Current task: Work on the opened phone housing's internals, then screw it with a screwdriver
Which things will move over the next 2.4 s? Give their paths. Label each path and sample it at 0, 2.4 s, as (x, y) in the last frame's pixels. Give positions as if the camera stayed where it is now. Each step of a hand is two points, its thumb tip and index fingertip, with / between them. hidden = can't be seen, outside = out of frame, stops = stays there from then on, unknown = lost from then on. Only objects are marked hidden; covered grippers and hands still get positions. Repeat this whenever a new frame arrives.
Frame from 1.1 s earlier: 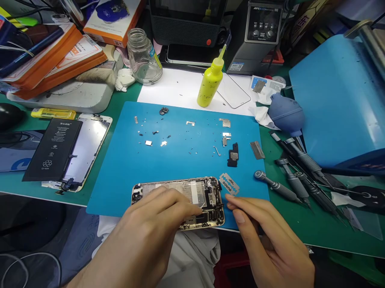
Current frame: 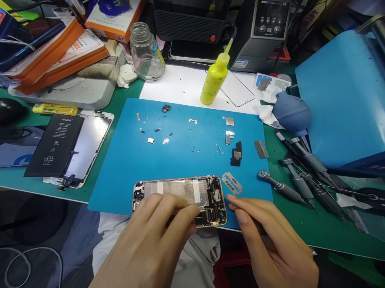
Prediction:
left hand: (187, 226)/(200, 208) (153, 220)/(160, 207)
right hand: (239, 208)/(226, 199) (216, 220)/(198, 206)

